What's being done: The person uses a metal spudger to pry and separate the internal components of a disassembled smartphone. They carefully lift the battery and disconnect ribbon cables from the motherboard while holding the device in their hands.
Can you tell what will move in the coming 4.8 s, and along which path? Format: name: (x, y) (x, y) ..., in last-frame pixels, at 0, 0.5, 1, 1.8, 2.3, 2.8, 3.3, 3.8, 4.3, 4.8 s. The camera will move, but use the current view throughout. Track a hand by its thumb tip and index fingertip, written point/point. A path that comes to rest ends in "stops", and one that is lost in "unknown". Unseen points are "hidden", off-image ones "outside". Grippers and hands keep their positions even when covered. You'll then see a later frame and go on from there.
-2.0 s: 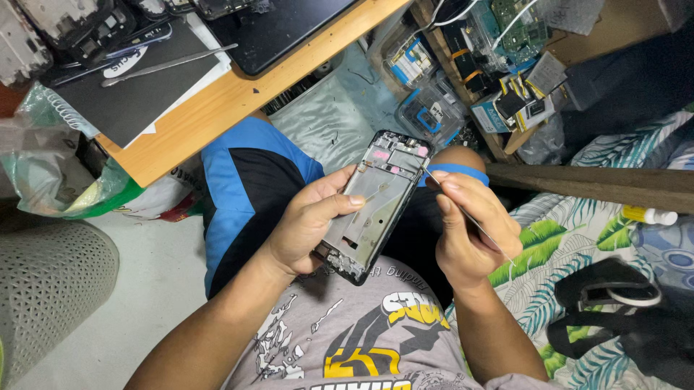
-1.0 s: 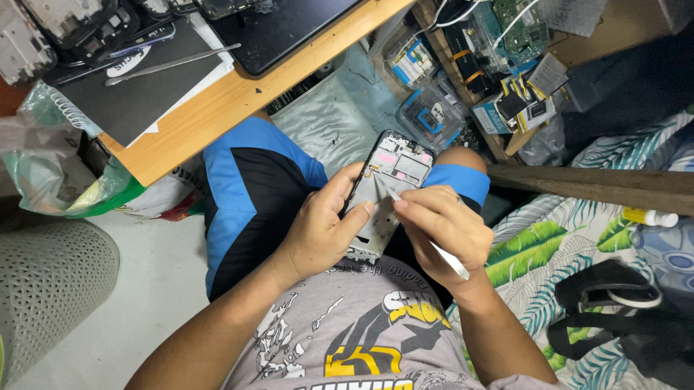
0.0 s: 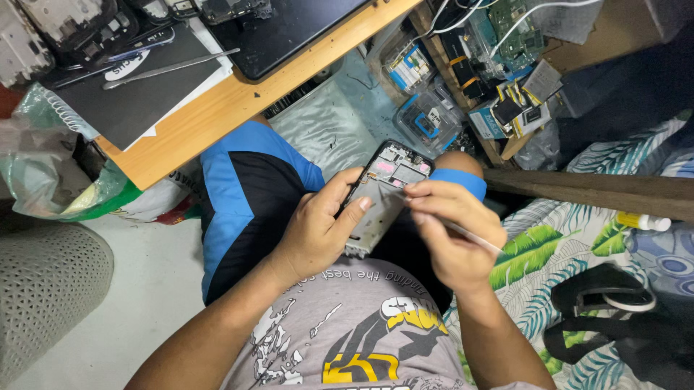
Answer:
disassembled smartphone frame: (384, 197) (368, 188) (362, 190) (356, 163) (309, 86) (293, 63) (295, 63) stops
metal tweezers with perforated handle: (442, 220) (462, 186) (453, 182) (449, 177) (403, 99) (383, 76) (376, 71) (374, 72) (376, 68) (381, 60)
left hand: (368, 198)/(371, 171) (355, 186)/(358, 156) (359, 186)/(364, 159) (359, 204)/(337, 106) (320, 123)/(293, 55) (310, 103)/(295, 54) (306, 104)/(294, 51) (306, 103)/(294, 49) (305, 105)/(293, 52) (305, 109)/(296, 54)
right hand: (417, 211)/(417, 201) (436, 184)/(440, 174) (422, 173)/(436, 171) (420, 159)/(420, 161) (378, 86)/(377, 85) (361, 61)/(359, 65) (355, 60)/(352, 59) (353, 59)/(352, 60) (354, 59)/(351, 60) (363, 59)/(360, 55)

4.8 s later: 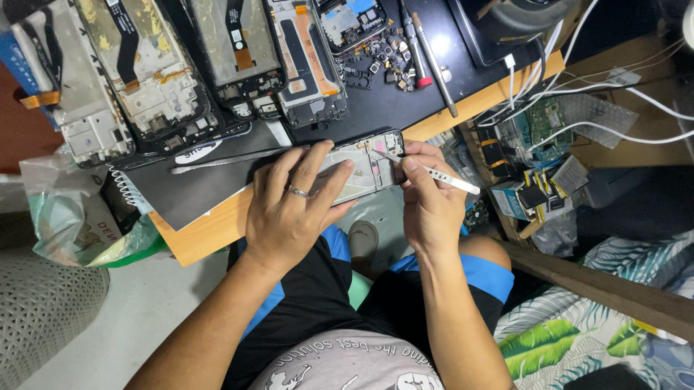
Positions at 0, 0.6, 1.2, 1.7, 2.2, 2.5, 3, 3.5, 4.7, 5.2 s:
metal tweezers with perforated handle: (426, 171) (425, 168) (425, 174) (423, 174) (424, 176) (424, 176) (423, 179) (418, 183) (416, 193) (426, 176)
right hand: (409, 166)/(406, 162) (410, 164)/(406, 159) (407, 167)/(404, 164) (409, 168)/(406, 158) (412, 167)/(407, 152) (411, 167)/(407, 152) (411, 171)/(407, 160) (409, 177)/(400, 170) (399, 179)/(394, 169) (406, 166)/(406, 159)

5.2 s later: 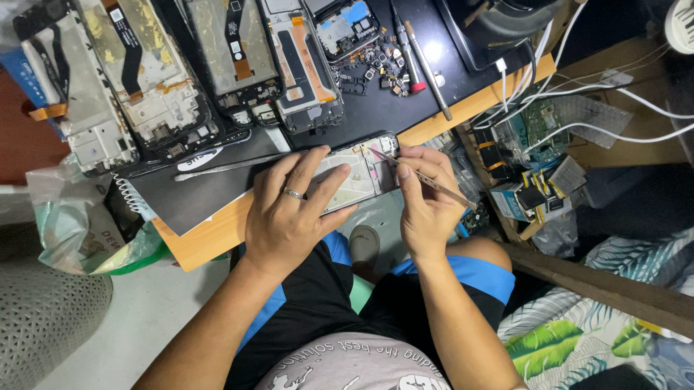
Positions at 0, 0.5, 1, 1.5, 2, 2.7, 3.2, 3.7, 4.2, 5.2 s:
metal tweezers with perforated handle: (422, 178) (419, 176) (416, 178) (415, 174) (419, 163) (424, 154) (426, 146) (423, 141) stops
right hand: (402, 169)/(401, 162) (397, 168)/(399, 159) (395, 168)/(399, 160) (394, 166)/(396, 157) (397, 162)/(399, 155) (402, 151)/(406, 147) (401, 145)/(408, 141) (405, 139)/(408, 138) (408, 141)/(407, 140) (411, 140)/(408, 139)

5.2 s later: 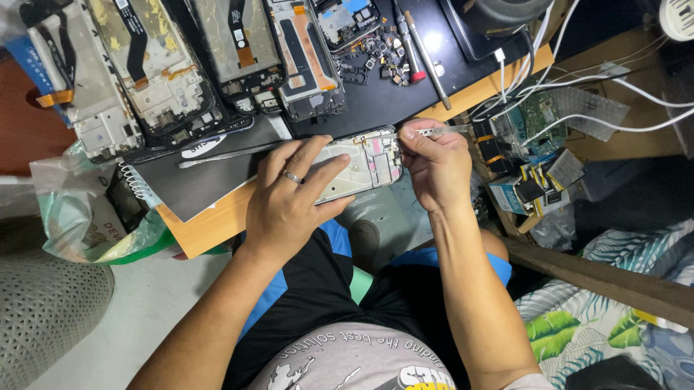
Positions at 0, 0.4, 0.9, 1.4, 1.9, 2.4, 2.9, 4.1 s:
disassembled smartphone frame: (339, 167) (340, 165) (340, 165) (340, 165) (341, 165) (341, 165) (340, 167) (355, 195)
metal tweezers with perforated handle: (419, 132) (423, 139) (425, 141) (425, 140) (425, 139) (426, 144) (452, 172) (429, 203)
left hand: (343, 200)/(344, 159) (343, 197)/(345, 158) (344, 197)/(344, 158) (343, 197)/(345, 158) (343, 199)/(345, 159) (344, 198)/(346, 159) (338, 201)/(345, 166) (354, 218)/(368, 204)
right hand: (410, 129)/(408, 128) (409, 137)/(408, 133) (407, 139)/(410, 136) (406, 137)/(408, 133) (408, 137)/(410, 133) (410, 138)/(409, 135) (424, 168)/(428, 158) (387, 196)/(393, 193)

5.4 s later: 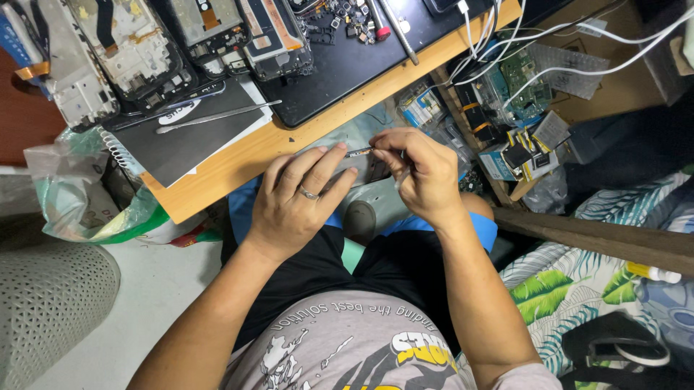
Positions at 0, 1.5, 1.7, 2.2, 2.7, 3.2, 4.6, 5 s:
disassembled smartphone frame: (345, 163) (340, 213) (341, 195) (343, 191) (351, 190) stops
metal tweezers with perforated handle: (407, 163) (431, 186) (458, 166) (443, 198) (433, 235) (423, 244) (415, 250) (430, 213)
left hand: (340, 184)/(351, 169) (353, 205)/(370, 149) (352, 196)/(342, 125) (336, 173)/(328, 127) (337, 167)/(335, 145) (325, 169)/(341, 163) (340, 176)/(335, 161) (342, 174)/(337, 159)
right hand: (374, 152)/(382, 143) (376, 183)/(376, 173) (411, 143)/(409, 131) (415, 184)/(403, 182) (399, 212)/(406, 209) (391, 215)/(402, 214) (388, 215)/(393, 214) (401, 200)/(401, 199)

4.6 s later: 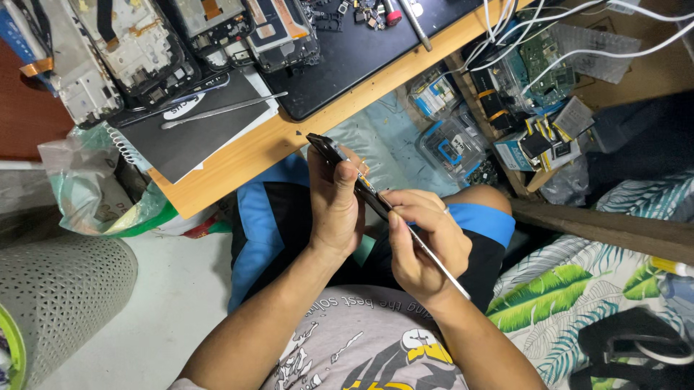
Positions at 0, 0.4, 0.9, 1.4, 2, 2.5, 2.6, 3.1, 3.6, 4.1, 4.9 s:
disassembled smartphone frame: (358, 182) (361, 183) (361, 182) (363, 185) (370, 190) (372, 191) stops
metal tweezers with perforated handle: (423, 247) (441, 208) (442, 223) (444, 229) (440, 205) (444, 209) (444, 209) (447, 217) (446, 209) (447, 206) (442, 202)
left hand: (346, 170)/(343, 155) (348, 167)/(345, 152) (350, 163)/(344, 150) (349, 174)/(349, 156) (356, 180)/(355, 149) (359, 178)/(358, 156) (360, 178)/(357, 159) (362, 171)/(358, 156) (363, 171)/(361, 159) (369, 172)/(366, 159) (368, 171)/(367, 159)
right hand: (395, 210)/(401, 209) (410, 194)/(410, 194) (408, 201)/(409, 199) (407, 205)/(412, 201) (414, 193)/(411, 191) (416, 196)/(416, 192) (416, 195)/(416, 191) (416, 199)/(416, 195) (417, 193)/(416, 191) (420, 192)/(418, 191) (418, 192)/(416, 185)

